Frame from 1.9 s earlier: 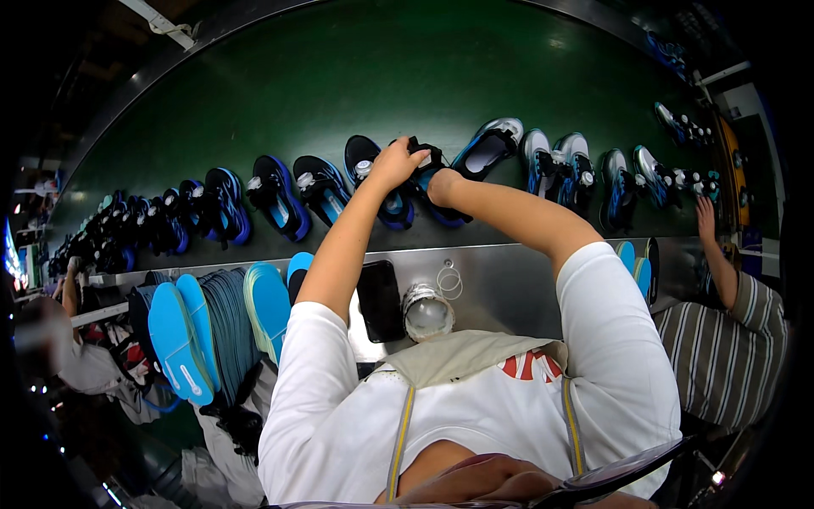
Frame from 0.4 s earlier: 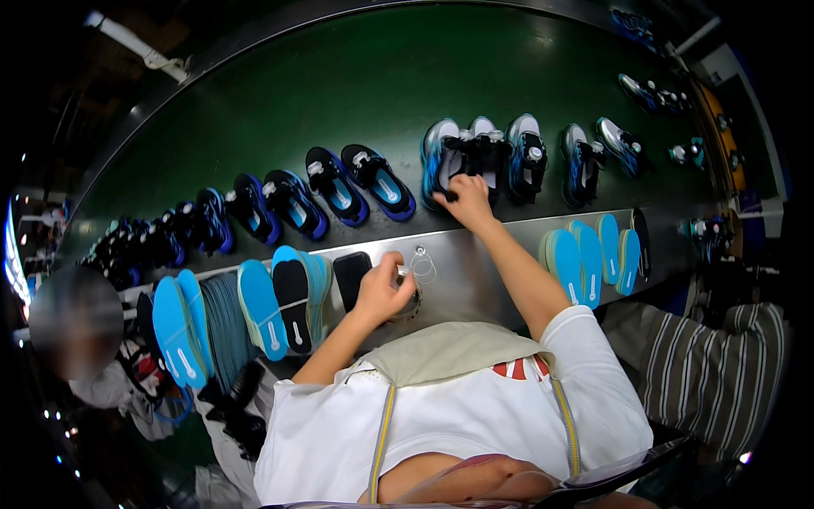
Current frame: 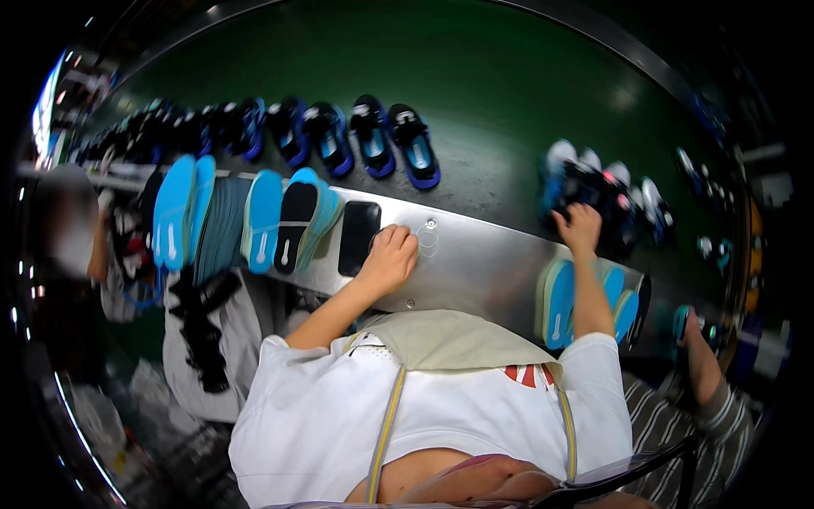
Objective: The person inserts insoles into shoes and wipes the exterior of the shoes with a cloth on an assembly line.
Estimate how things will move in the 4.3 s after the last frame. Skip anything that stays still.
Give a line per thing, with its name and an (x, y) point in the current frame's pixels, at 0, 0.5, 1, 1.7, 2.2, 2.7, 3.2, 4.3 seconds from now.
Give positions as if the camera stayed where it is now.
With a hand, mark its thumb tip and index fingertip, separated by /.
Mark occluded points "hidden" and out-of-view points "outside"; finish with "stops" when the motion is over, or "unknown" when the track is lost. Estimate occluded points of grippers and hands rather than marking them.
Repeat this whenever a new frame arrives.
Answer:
silver and black sneaker: (586, 181) hidden hidden hidden hidden (565, 180) stops
silver and black sneaker: (616, 197) hidden hidden hidden hidden (593, 193) stops
bundle of blue insoles: (262, 220) (262, 220) (262, 220) (236, 208) (414, 207) (453, 231) (459, 232) (492, 260)
bundle of blue insoles: hidden (244, 227) (244, 227) (259, 228) (450, 251) (492, 260) (506, 251) (526, 264)
white rubber band: hidden hidden (257, 230) (239, 233) (377, 227) (455, 250) (451, 256) hidden
left hand: (416, 253)/(414, 243) (425, 252)/(421, 224) (311, 244)/(302, 235) (260, 239)/(242, 218) (382, 244)/(380, 210) (442, 251)/(438, 219) (447, 230)/(439, 220) (488, 261)/(471, 252)
right hand: (555, 214)/(568, 211) (548, 196)/(553, 184) (317, 193)/(292, 149) (282, 203)/(245, 200) (498, 266)/(511, 219) (507, 242)/(509, 216) (457, 261)/(461, 255) (487, 291)/(502, 276)

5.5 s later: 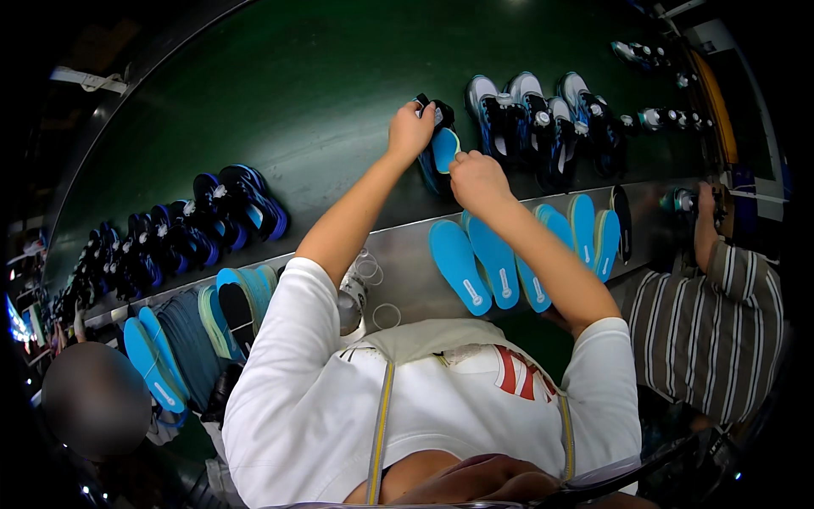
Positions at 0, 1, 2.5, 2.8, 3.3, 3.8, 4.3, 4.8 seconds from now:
silver and black sneaker: (487, 117) (487, 117) (487, 117) (491, 123) (495, 140) stops
blue insole: (445, 150) (447, 143) (463, 165) stops
blue insole: hidden hidden (526, 247) (571, 182) (504, 146) (506, 146) (502, 150) (508, 153)
left hand: (433, 103)/(420, 107) (440, 114)/(431, 116) (474, 80)/(468, 62) (512, 106)/(508, 84) (500, 108)/(493, 104) (501, 109)/(488, 115) (500, 109)/(487, 115) (500, 130)/(495, 111)
right hand: (460, 180)/(458, 176) (456, 165)/(454, 163) (530, 286)/(542, 272) (577, 203)/(575, 204) (506, 161)/(509, 152) (512, 163)/(513, 161) (508, 167)/(506, 160) (510, 183)/(517, 177)

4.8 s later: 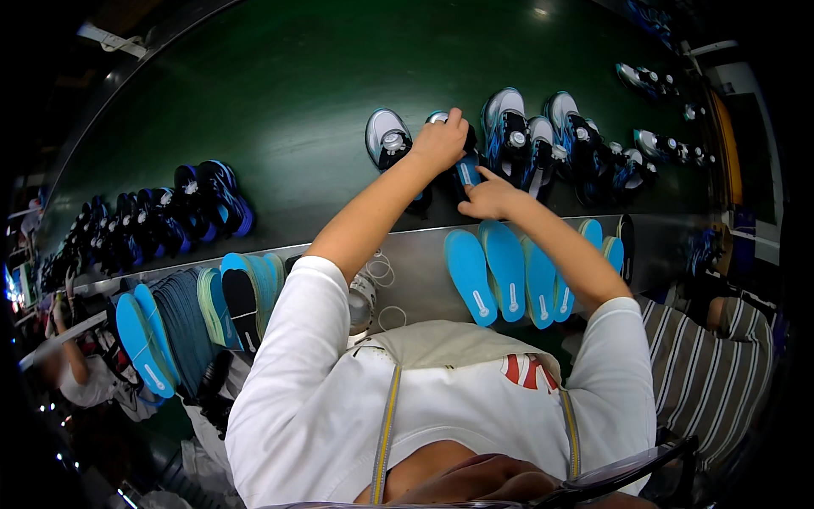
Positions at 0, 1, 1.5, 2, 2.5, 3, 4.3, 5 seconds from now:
silver and black sneaker: (506, 132) (506, 132) (506, 132) (506, 132) (502, 135) (505, 146) (499, 151) (499, 151)
silver and black sneaker: hidden (605, 170) (605, 170) (605, 170) (605, 170) (605, 170) (605, 170) (604, 152)
blue insole: (468, 172) (452, 164) (475, 175) (469, 167) (501, 178) stops
blue insole: hidden (519, 265) (519, 265) (527, 268) (541, 263) (548, 163) (546, 267) (546, 267)
left hand: (460, 149)/(457, 129) (420, 124)/(412, 126) (456, 146)/(455, 134) (433, 110)/(428, 111) (500, 156)/(498, 115) (513, 105)/(498, 101) (549, 116)/(539, 104) (583, 130)/(575, 104)
right hand: (464, 203)/(476, 196) (502, 276)/(509, 253) (479, 304)/(495, 295) (492, 308)/(511, 289) (547, 293)/(555, 271) (556, 195)/(562, 187) (557, 266)/(568, 246) (596, 186)/(606, 178)

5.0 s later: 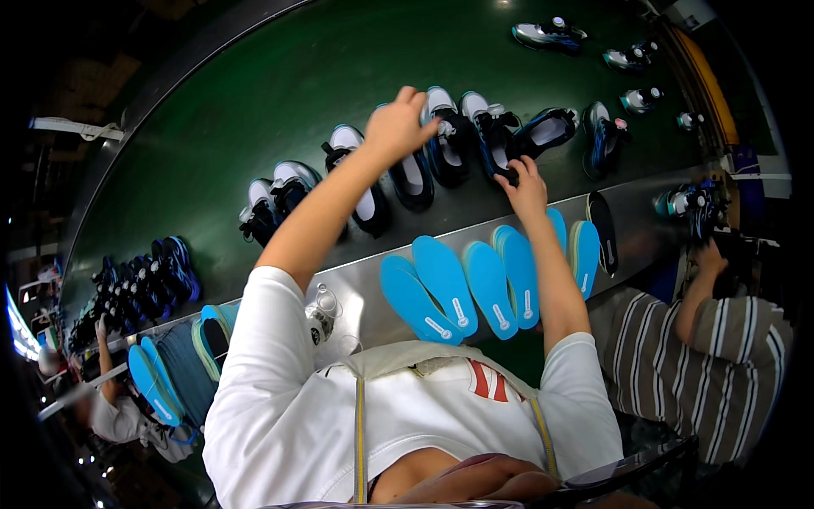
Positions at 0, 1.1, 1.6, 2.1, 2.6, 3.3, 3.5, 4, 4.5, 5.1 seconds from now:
silver and black sneaker: (445, 135) (450, 138) (430, 146) stops
blue insole: hidden hidden hidden hidden hidden hidden hidden hidden (540, 503) (542, 449)
blue insole: hidden hidden hidden hidden hidden hidden hidden hidden (539, 503) (542, 449)
left hand: (437, 127)/(422, 101) (446, 96)/(440, 108) (292, 260)/(292, 245) (307, 326)/(300, 315) (468, 311)/(474, 302) (575, 508)/outside outside outside outside/(567, 508) outside
right hand: (499, 177)/(511, 165) (505, 171)/(518, 161) (488, 275)/(499, 258) (544, 422)/(545, 420) (471, 463)/(468, 461) outside outside outside (551, 501)/(531, 503) (550, 450)/(538, 444)

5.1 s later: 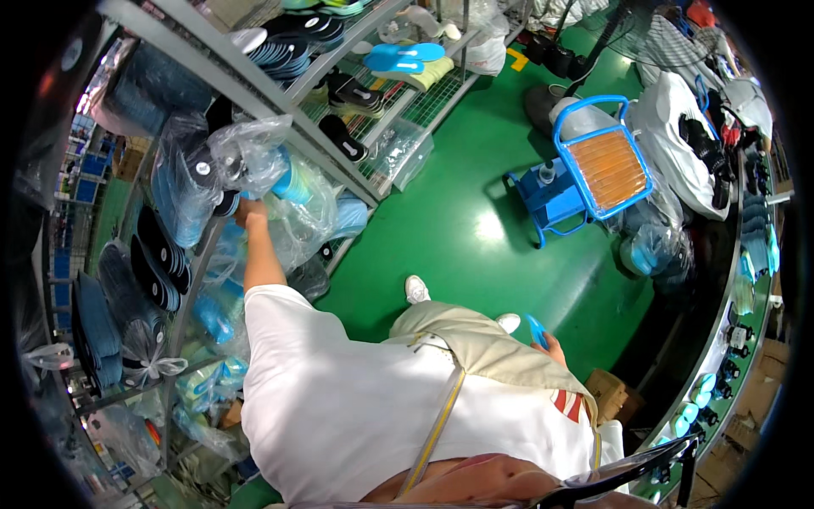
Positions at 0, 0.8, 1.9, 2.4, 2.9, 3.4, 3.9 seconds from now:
silver and black sneaker: (706, 375) (706, 375) (706, 375) (712, 363) (719, 362) stops
blue insole: (538, 333) (615, 339) (725, 395) (738, 370) (733, 364) stops
blue insole: (538, 333) (554, 259) (756, 336) (729, 369) (734, 372) (734, 368) (736, 364)
left hand: (258, 197)/(239, 194) (556, 279)/(554, 264) (743, 350)/(743, 344) (724, 368)/(723, 365) (728, 366)/(732, 365) stops
right hand: (535, 345)/(543, 333) (624, 340)/(624, 334) (713, 399)/(711, 400) (729, 370)/(728, 373) (725, 364)/(724, 365) (721, 365)/(720, 367) (724, 359)/(722, 365)

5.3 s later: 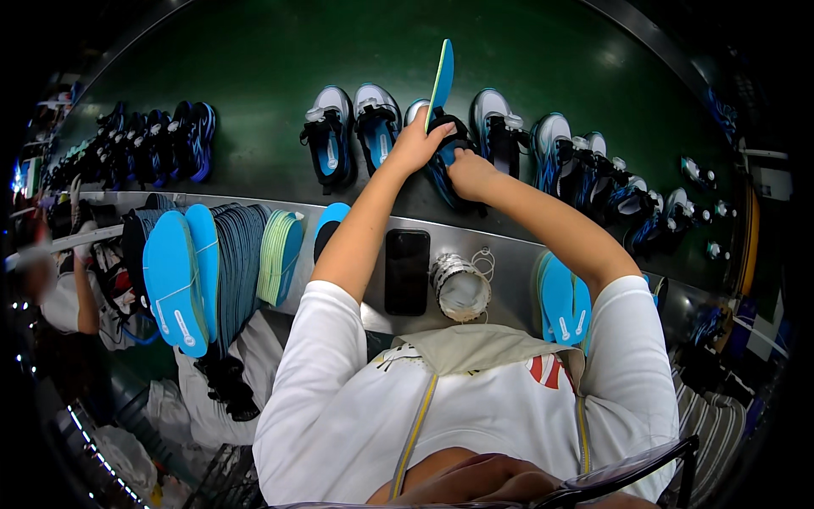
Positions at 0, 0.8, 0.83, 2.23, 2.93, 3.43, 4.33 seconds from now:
silver and black sneaker: (445, 155) (441, 148) (441, 149) (430, 149) stops
silver and black sneaker: (497, 132) (497, 132) (497, 132) (497, 132) (524, 164) (526, 166) (518, 167)
blue insole: (452, 155) hidden hidden (437, 167) stops
blue insole: (440, 84) (478, 109) (477, 108) (557, 199) (551, 202) (537, 182) hidden
left hand: (450, 127)/(434, 113) (462, 146)/(445, 119) (461, 145)/(444, 118) (543, 262)/(550, 218) (528, 137)/(514, 134) (530, 138)/(518, 137) (521, 154)/(517, 135)
right hand: (456, 180)/(458, 175) (433, 167)/(434, 158) (435, 168)/(435, 159) (548, 234)/(559, 211) (550, 195)/(551, 197) (540, 206)/(545, 198) (527, 194)/(524, 189)

